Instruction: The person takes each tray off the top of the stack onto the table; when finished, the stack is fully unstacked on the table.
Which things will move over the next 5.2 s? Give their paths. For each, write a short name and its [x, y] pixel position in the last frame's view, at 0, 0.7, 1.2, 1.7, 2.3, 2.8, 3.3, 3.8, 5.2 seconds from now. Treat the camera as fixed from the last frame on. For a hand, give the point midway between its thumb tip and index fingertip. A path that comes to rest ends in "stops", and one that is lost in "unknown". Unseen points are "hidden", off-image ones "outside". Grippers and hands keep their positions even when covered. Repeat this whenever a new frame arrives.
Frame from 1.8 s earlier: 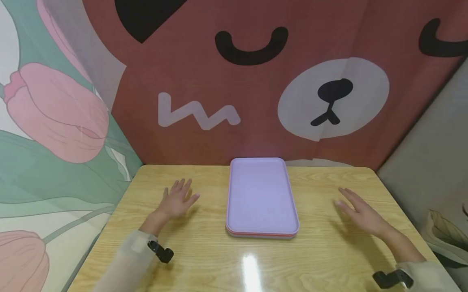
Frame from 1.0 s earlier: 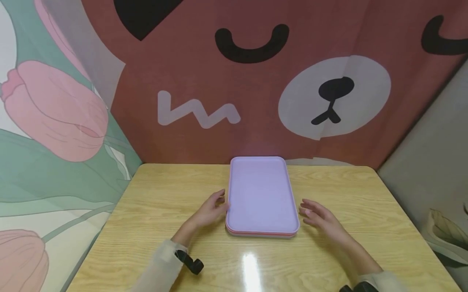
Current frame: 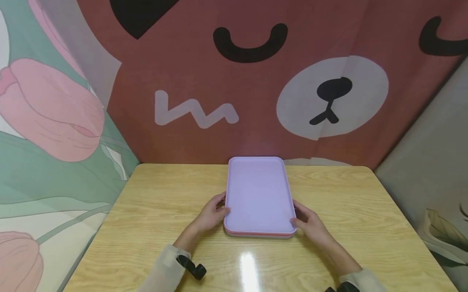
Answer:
purple tray: [259, 194] [259, 194] [259, 194] [259, 193] [259, 192] [253, 192] [250, 192] [245, 192] hidden
left hand: [230, 200] [231, 201] [232, 200] [230, 200] [229, 200] [223, 197] [221, 197] [214, 198] unknown

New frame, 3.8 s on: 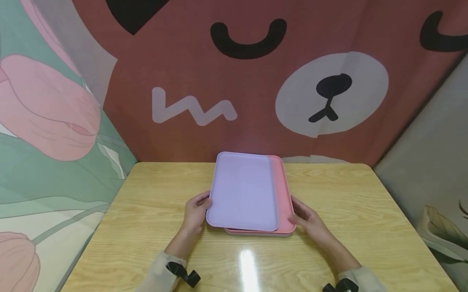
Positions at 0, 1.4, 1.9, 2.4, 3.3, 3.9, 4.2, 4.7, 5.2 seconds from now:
purple tray: [244, 191] hidden [153, 192] [151, 193] stops

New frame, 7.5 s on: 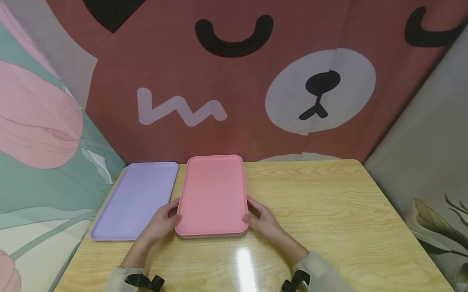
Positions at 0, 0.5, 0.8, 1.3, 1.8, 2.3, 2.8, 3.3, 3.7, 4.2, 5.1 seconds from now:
pink tray: [214, 195] [207, 196] [201, 195] [200, 195] [198, 195] [198, 194] [202, 195] [204, 197] [205, 196] [224, 190] [277, 193]
left hand: [183, 208] [175, 210] [169, 210] [166, 209] [165, 209] [164, 206] [166, 208] stops
right hand: [246, 206] [239, 207] [233, 207] [231, 206] [229, 206] [231, 207] [235, 205] [237, 206] [240, 204] [263, 201] [316, 209]

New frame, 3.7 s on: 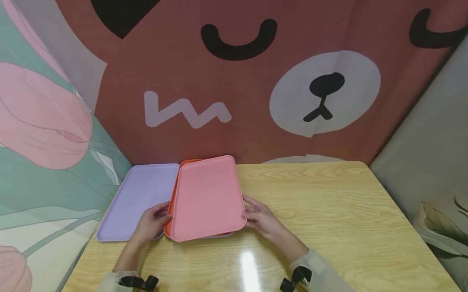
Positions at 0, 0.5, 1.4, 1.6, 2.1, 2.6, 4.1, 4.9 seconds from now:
pink tray: [209, 197] [225, 191] [278, 195] [276, 198] [267, 198] stops
right hand: [244, 205] [268, 202] [321, 211] [318, 211] [306, 210] [306, 210] [256, 207] [236, 216]

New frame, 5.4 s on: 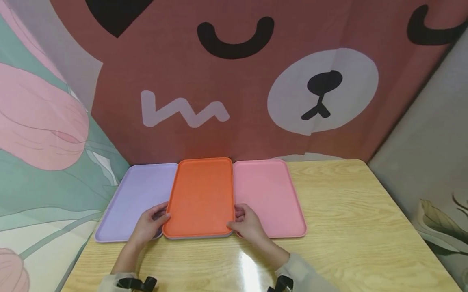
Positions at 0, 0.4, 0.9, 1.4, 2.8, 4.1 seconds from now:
orange tray: [202, 196] [202, 197] [203, 197] [208, 199] [232, 203] [232, 203]
right hand: [232, 218] [234, 218] [236, 216] [241, 212] [271, 193] [268, 214]

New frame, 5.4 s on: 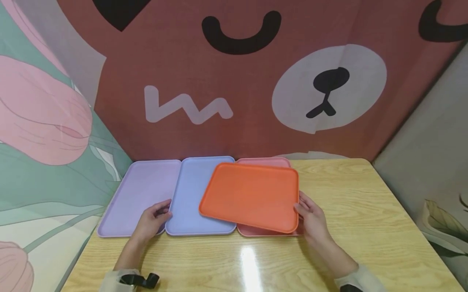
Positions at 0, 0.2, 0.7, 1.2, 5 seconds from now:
orange tray: [252, 195] [257, 195] [278, 189] [311, 191] hidden
right hand: [300, 197] [306, 195] [329, 185] [363, 188] unknown

